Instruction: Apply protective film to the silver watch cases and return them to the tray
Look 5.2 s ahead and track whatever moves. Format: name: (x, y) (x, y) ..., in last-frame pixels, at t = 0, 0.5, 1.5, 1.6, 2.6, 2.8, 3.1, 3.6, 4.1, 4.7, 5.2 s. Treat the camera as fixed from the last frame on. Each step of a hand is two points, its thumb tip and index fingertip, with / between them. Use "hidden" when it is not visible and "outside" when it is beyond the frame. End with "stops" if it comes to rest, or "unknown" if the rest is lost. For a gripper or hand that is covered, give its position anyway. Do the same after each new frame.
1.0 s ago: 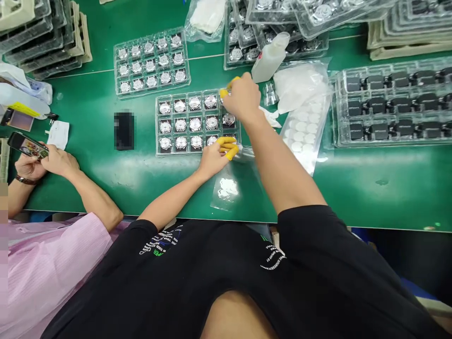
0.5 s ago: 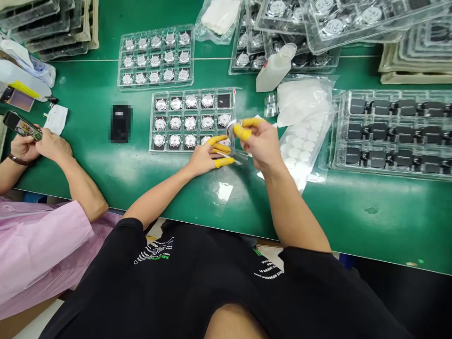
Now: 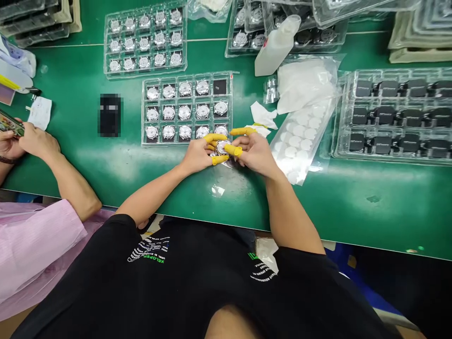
silver watch case: (222, 148) (223, 144) (221, 147) (223, 144) (231, 161) (230, 158) (225, 148) stops
small white wiping cloth: (260, 131) (254, 137) (231, 145) (250, 135) (255, 126) stops
left hand: (226, 159)/(226, 139) (225, 157)/(225, 136) (227, 158)/(227, 140) (227, 156)/(225, 137) (228, 167)/(235, 155) (229, 168)/(234, 150) (228, 161)/(228, 140) stops
right hand: (229, 142)/(237, 133) (244, 141)/(245, 139) (230, 141)/(230, 142) (241, 135)/(242, 129) (238, 147)/(237, 148) (242, 138)/(240, 145) (235, 142)/(236, 142) (227, 147)/(230, 147) stops

